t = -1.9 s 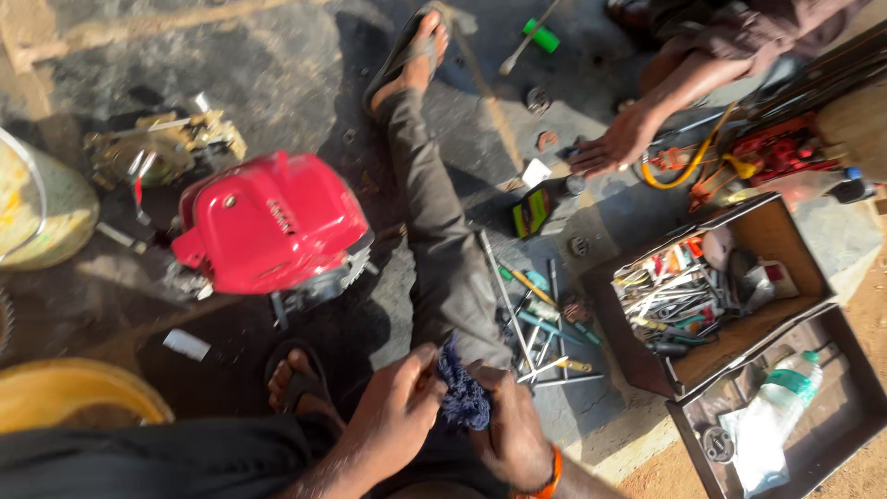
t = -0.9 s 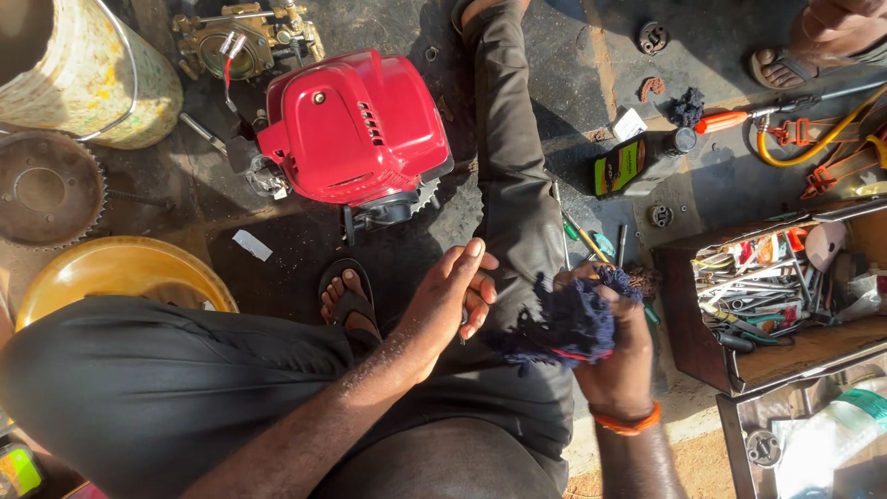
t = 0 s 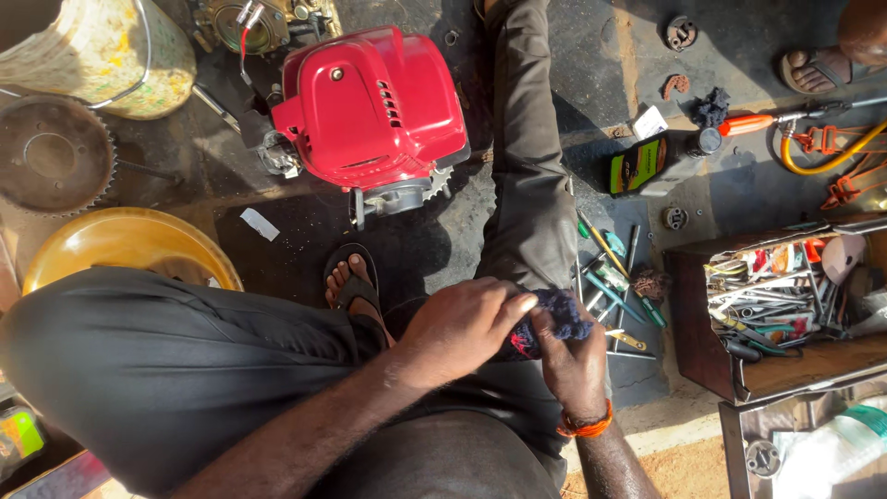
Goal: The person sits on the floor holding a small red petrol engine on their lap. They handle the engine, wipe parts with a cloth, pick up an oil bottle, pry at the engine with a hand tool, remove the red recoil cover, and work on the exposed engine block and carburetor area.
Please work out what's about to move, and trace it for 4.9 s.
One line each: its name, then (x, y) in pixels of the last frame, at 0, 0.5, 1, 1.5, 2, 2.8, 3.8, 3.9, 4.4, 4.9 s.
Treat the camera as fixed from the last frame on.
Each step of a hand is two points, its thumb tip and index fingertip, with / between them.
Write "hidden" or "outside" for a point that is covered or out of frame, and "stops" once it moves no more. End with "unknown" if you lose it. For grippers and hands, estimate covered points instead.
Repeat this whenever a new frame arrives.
dark blue and red cloth: (550, 319) (544, 327) (539, 327) (516, 316) (539, 300) (525, 301) (525, 305) (530, 306) (639, 340) (608, 287)
left hand: (534, 307)/(526, 288) (521, 319)/(507, 328) (514, 330)/(495, 326) (492, 310)/(478, 303) (496, 319)/(478, 302) (479, 320)/(481, 307) (499, 330)/(482, 337) (501, 339)/(481, 345) (482, 311)/(486, 311) (495, 325)/(503, 301)
right hand: (532, 316)/(534, 304) (533, 324)/(527, 303) (528, 331)/(521, 307) (506, 329)/(499, 290) (530, 284)/(522, 274) (505, 306)/(503, 288) (505, 314)/(505, 303) (510, 319)/(509, 304) (702, 315)/(685, 313) (553, 333)/(559, 318)

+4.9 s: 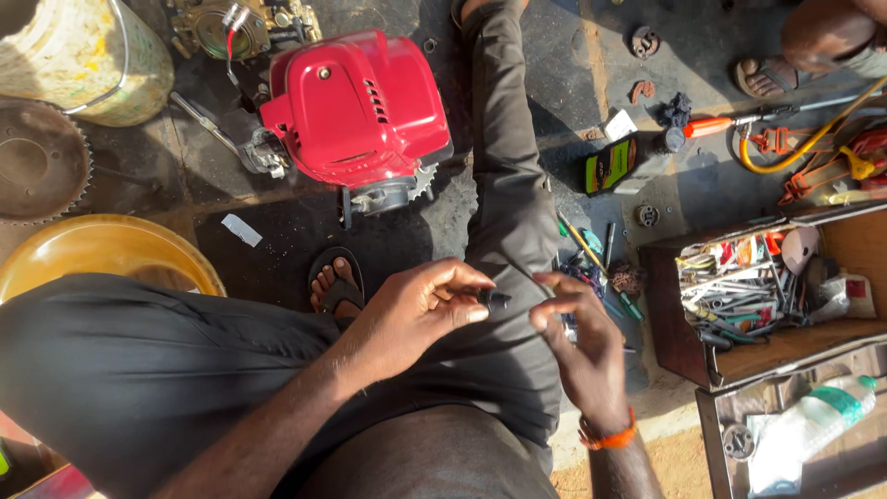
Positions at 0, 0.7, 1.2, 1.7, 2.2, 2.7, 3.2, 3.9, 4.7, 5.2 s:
black oil dipstick cap: (493, 298) (519, 177) (454, 172) hidden hidden hidden hidden hidden hidden hidden
left hand: (482, 315)/(488, 292) (266, 206)/(199, 118) (349, 190)/(277, 32) (353, 187)/(275, 45) (356, 188)/(276, 45) (355, 189)/(277, 44) (357, 185)/(278, 40) stops
right hand: (537, 323)/(542, 309) (538, 193)/(539, 180) (440, 174)/(445, 160) (433, 175)/(438, 151) (434, 175)/(434, 158) (437, 175)/(441, 162) (438, 181)/(442, 165) (440, 162)/(442, 166) stops

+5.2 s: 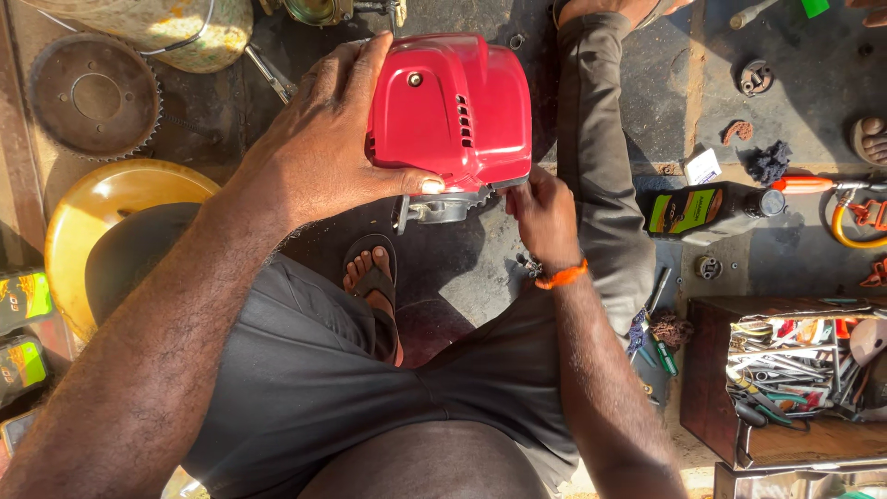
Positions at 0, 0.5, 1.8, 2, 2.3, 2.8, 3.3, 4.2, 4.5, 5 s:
black oil dipstick cap: hidden hidden hidden (534, 173) hidden hidden hidden (531, 176) (545, 172) (857, 98)
left hand: (428, 195)/(373, 34) (428, 194)/(374, 33) (428, 195)/(371, 34) (425, 192)/(373, 31) (427, 192)/(373, 34) (426, 193)/(373, 33) (424, 193)/(371, 37) (427, 194)/(370, 35) (428, 193)/(372, 34) (407, 191)/(369, 34)
right hand: (506, 175)/(504, 183) (514, 185)/(515, 167) (506, 187)/(502, 174) (515, 180)/(510, 174) (511, 176)/(500, 174) (515, 178)/(513, 166) (510, 182)/(506, 168) (533, 177)/(529, 173) (561, 174)/(552, 174) (877, 112)/(851, 110)

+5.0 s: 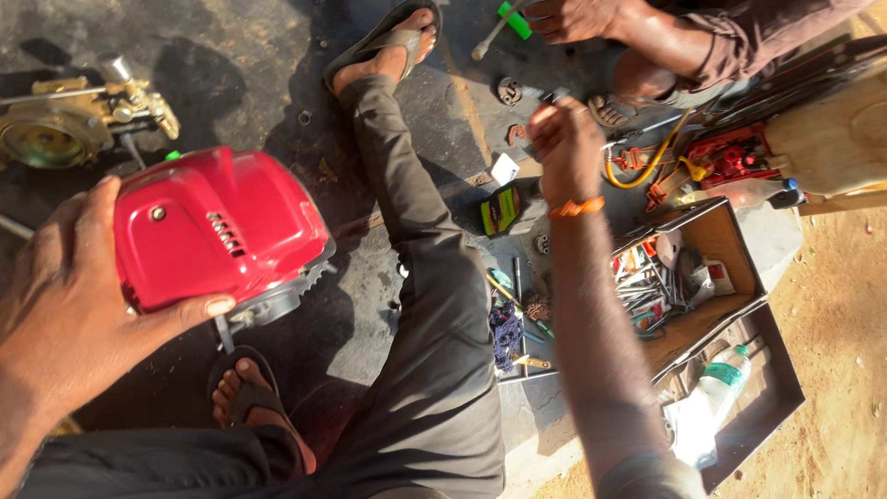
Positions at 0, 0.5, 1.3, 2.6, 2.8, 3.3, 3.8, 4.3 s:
black oil dipstick cap: (550, 100) (634, 31) (617, 29) (346, 244) (346, 251) hidden hidden hidden
left hand: (216, 308)/(100, 177) (211, 311)/(102, 191) (211, 307)/(103, 191) (234, 299)/(99, 173) (236, 299)/(104, 178) (235, 299)/(101, 176) (234, 300)/(102, 179) (223, 301)/(94, 181)
right hand: (566, 106)/(551, 108) (651, 32)/(641, 38) (632, 27)/(627, 36) (335, 250)/(338, 246) (328, 256)/(333, 249) (330, 253)/(332, 236) (335, 260)/(338, 251) (319, 253)/(328, 258)

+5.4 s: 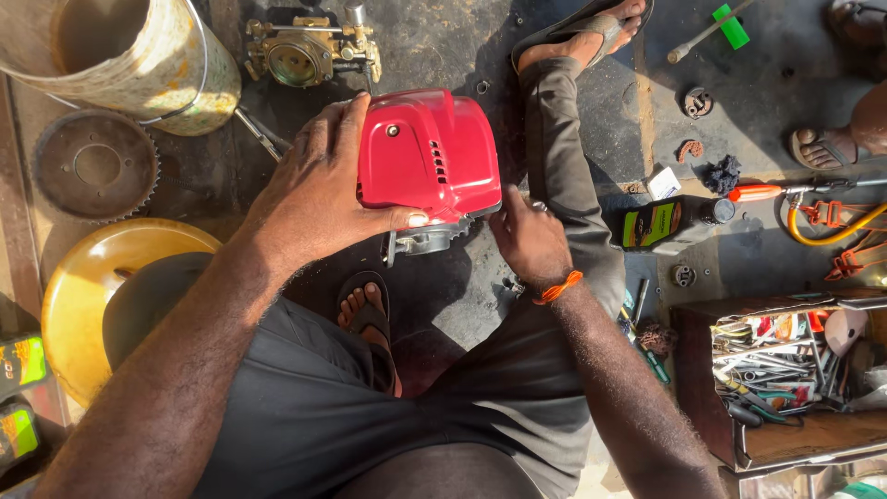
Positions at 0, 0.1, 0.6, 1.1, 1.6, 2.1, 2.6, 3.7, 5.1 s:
red petrol engine: (427, 162) (427, 161) (426, 162) (427, 160) (428, 161) (423, 157) (413, 157) (423, 160) (437, 180)
left hand: (417, 225)/(354, 96) (417, 226)/(356, 96) (418, 226)/(356, 97) (422, 227)/(358, 97) (421, 228)/(358, 97) (428, 229)/(357, 100) (399, 213)/(349, 88) (399, 202)/(393, 155) (443, 218)/(419, 117)
right hand: (490, 218)/(492, 215) (482, 225)/(496, 208) (481, 225)/(492, 216) (484, 221)/(493, 202) (488, 224)/(491, 204) (494, 217)/(477, 209) (480, 226)/(502, 197) (541, 391)/(559, 371) outside

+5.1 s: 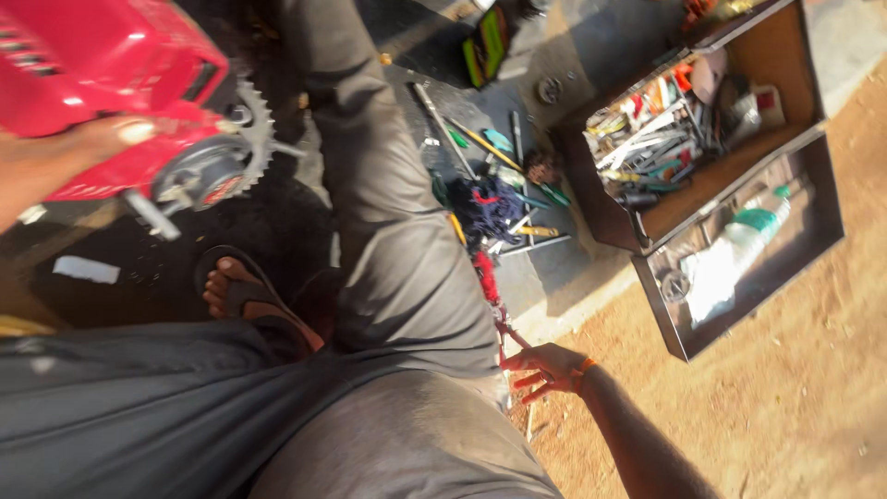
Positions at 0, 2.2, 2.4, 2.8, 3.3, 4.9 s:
red petrol engine: (118, 97) (102, 87) (87, 68) (69, 51) (96, 65) (77, 41)
pink-handled pliers: (500, 326) (564, 267) (576, 150) (353, 28) (318, 36) (304, 31)
left hand: (168, 145)/(3, 8) (122, 133)/outside (140, 130)/outside (154, 133)/outside (160, 131)/outside (154, 105)/outside
right hand: (514, 358)/(501, 364) (559, 309)/(543, 285) (536, 217)/(528, 209) (371, 40)/outside (325, 53)/outside (304, 54)/outside

